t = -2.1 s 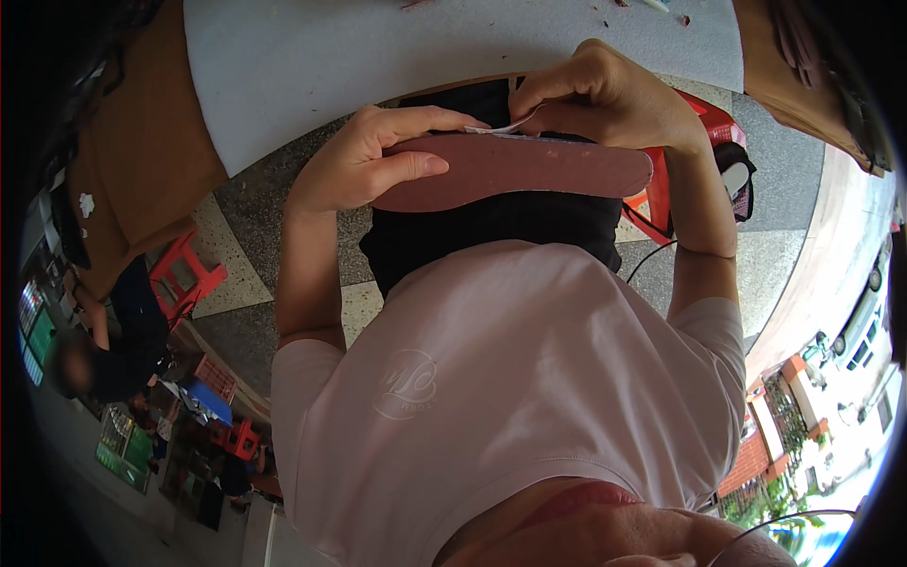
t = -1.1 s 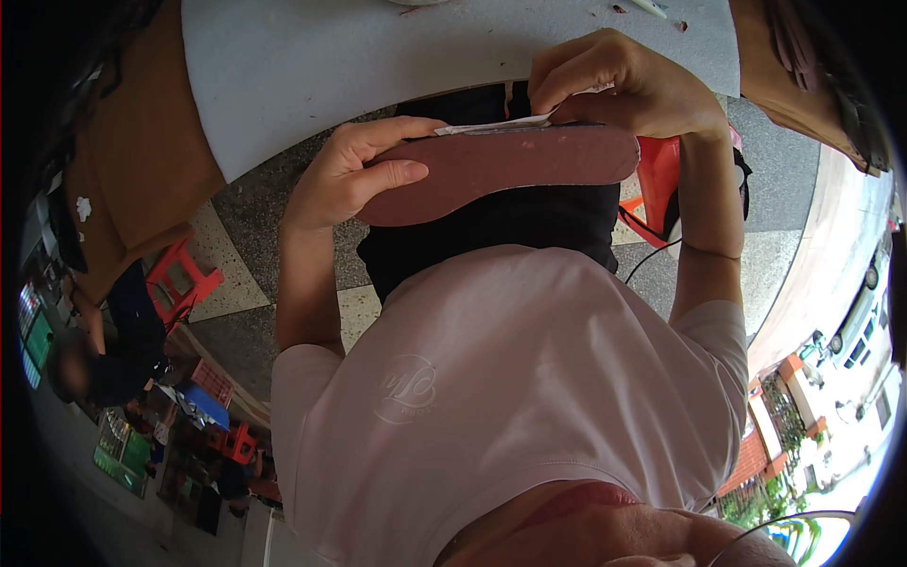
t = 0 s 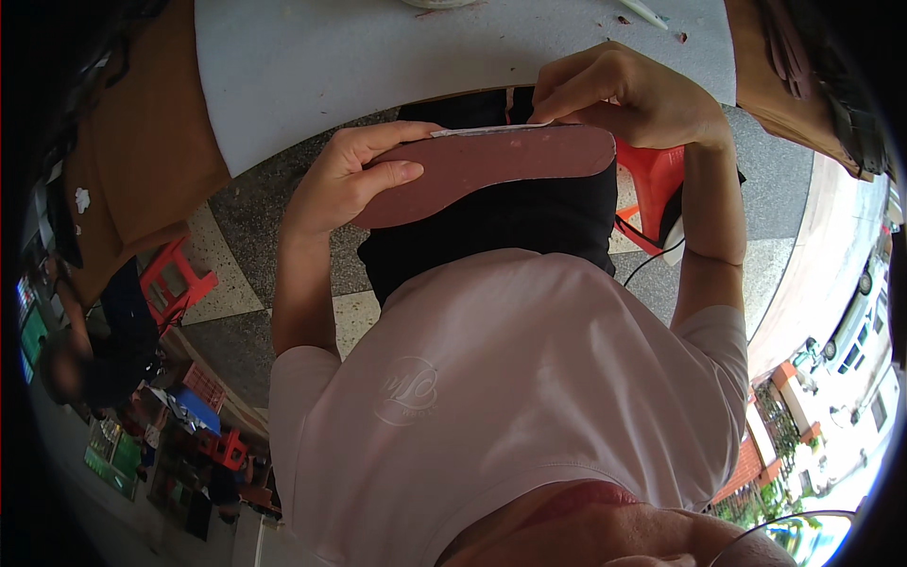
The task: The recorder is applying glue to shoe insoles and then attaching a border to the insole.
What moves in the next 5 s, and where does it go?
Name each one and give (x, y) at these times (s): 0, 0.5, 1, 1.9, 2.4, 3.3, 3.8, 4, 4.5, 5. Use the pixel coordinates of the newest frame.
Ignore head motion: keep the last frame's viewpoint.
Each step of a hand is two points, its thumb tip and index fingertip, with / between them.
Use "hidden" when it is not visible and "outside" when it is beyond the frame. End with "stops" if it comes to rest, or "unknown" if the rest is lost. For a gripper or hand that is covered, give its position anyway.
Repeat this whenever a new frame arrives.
reddish-brown shoe insole: (479, 160) (478, 164) (482, 174) (476, 177) (469, 177) (466, 200) (480, 205) (466, 177) (472, 101) (454, 103)
pink border strip: (527, 126) (525, 137) (504, 150) (481, 154) (472, 153) (474, 175) (485, 187) (480, 147) (436, 61) (421, 55)
left hand: (419, 169)/(442, 133) (418, 171)/(447, 136) (429, 179)/(464, 143) (437, 174)/(465, 141) (431, 178)/(454, 144) (475, 185)/(461, 184) (464, 196)/(463, 195) (443, 178)/(443, 174) (429, 125)/(438, 117) (419, 102)/(432, 93)
right hand: (574, 121)/(542, 129) (560, 131)/(548, 135) (511, 138)/(563, 147) (498, 152)/(508, 144) (509, 147)/(506, 144) (494, 168)/(500, 159) (506, 171)/(515, 164) (509, 130)/(505, 121) (542, 151)/(576, 108) (464, 161)/(479, 143)

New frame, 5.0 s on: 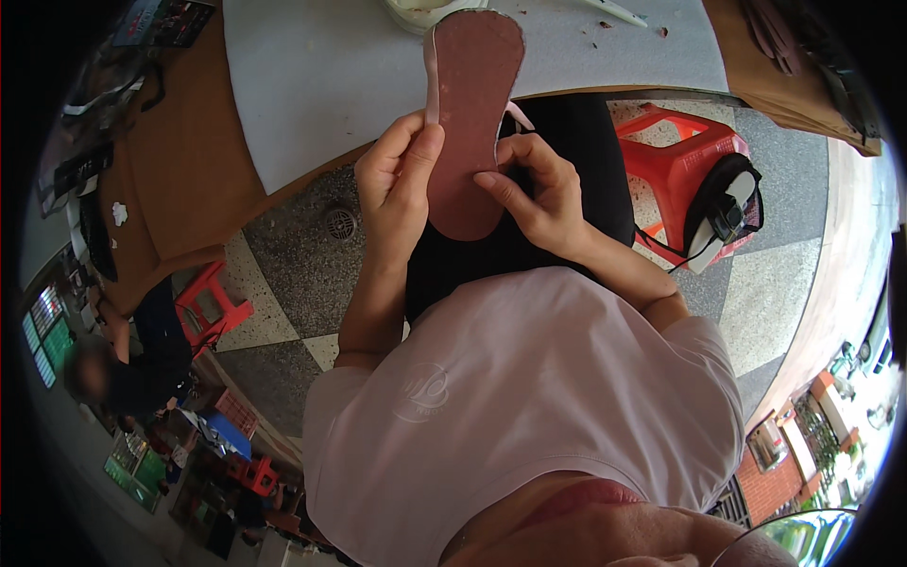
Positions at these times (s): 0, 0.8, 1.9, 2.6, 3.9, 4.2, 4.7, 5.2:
reddish-brown shoe insole: (468, 125) (443, 161) (432, 221) (431, 210) (437, 190) stops
pink border strip: (432, 82) (418, 101) (476, 140) (478, 141) (474, 109) (476, 110) (474, 108) (467, 99)
left hand: (434, 125)/(446, 116) (394, 153)/(418, 151) (409, 209)/(421, 203) (411, 197)/(424, 198) (415, 173)/(425, 180) (417, 173)/(427, 181) (417, 173)/(427, 179) (415, 169)/(426, 173)
right hand: (482, 179)/(494, 162) (473, 136)/(513, 86) (503, 115)/(510, 104) (521, 137)/(531, 121) (516, 122)/(524, 113) (523, 114)/(524, 105) (522, 123)/(532, 116) (520, 137)/(524, 122)

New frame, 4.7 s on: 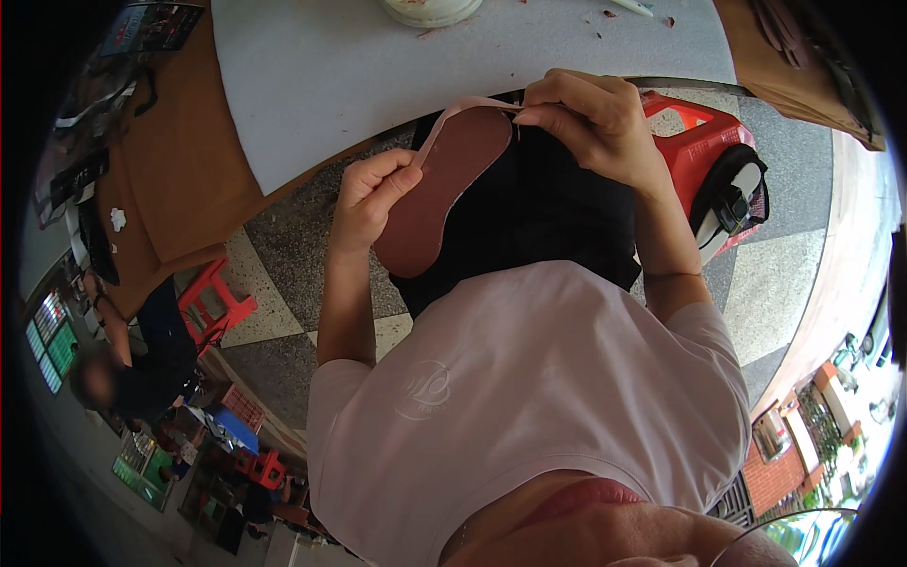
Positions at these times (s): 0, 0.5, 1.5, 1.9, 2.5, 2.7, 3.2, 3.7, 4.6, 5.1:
reddish-brown shoe insole: (438, 187) (438, 181) (435, 162) (432, 160) (433, 158) (432, 157) (432, 159) (435, 158) (428, 154) (435, 146)
pink border strip: (475, 101) (467, 91) (453, 68) (446, 65) (444, 62) (442, 62) (438, 59) (440, 56) (433, 51) (437, 41)
left hand: (418, 167)/(428, 173) (415, 163)/(427, 167) (409, 150)/(421, 146) (405, 147)/(417, 143) (404, 146)/(417, 139) (403, 147)/(416, 140) (403, 150)/(416, 140) (405, 146)/(416, 137) (397, 142)/(407, 140) (403, 135)/(413, 133)
right hand: (524, 116)/(534, 108) (523, 130)/(526, 115) (490, 145)/(497, 132) (476, 150)/(487, 141) (474, 146)/(492, 145) (475, 147)/(488, 142) (480, 141)/(489, 129) (482, 140)/(481, 129) (474, 141)/(473, 130) (474, 137)/(486, 137)

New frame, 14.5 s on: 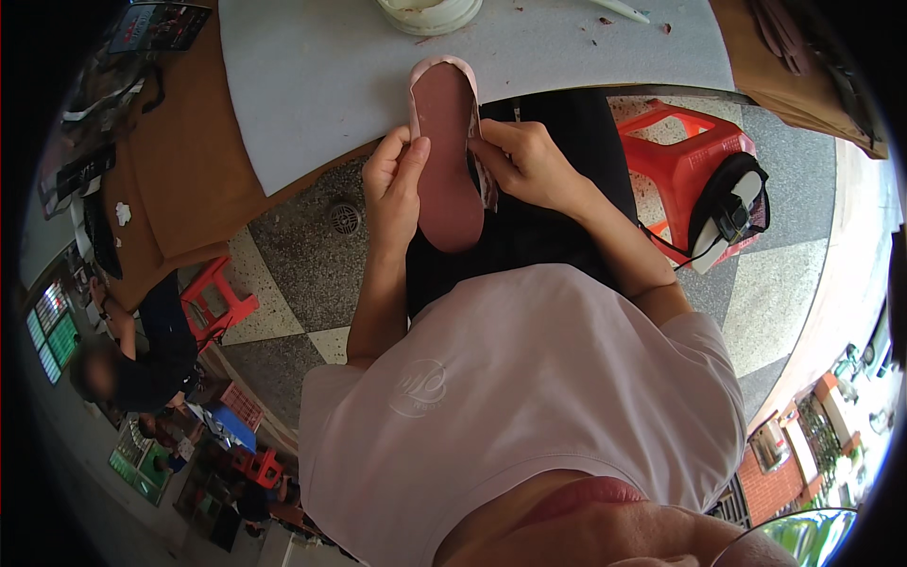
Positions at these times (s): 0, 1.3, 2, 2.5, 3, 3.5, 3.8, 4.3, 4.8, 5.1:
reddish-brown shoe insole: (448, 155) (426, 163) (428, 163) (431, 160) (422, 155) (417, 149) (408, 142) (441, 137) (455, 129) (465, 122)
pink border strip: (449, 60) (418, 76) (419, 76) (423, 72) (410, 61) (401, 46) (383, 33) (445, 23) (458, 19) (471, 24)
left hand: (421, 135)/(434, 138) (389, 138)/(413, 150) (390, 138)/(412, 156) (394, 134)/(418, 142) (385, 125)/(405, 146) (378, 111)/(399, 138) (363, 107)/(397, 105) (393, 102)/(413, 133) (419, 98)/(429, 122) (435, 100)/(434, 131)
right hand: (475, 148)/(488, 150) (494, 145)/(471, 123) (473, 165)/(450, 139) (475, 171)/(456, 150) (474, 180)/(452, 164) (478, 181)/(456, 164) (489, 191)/(464, 175) (478, 173)/(490, 192) (471, 163)/(481, 173) (472, 154)/(487, 167)

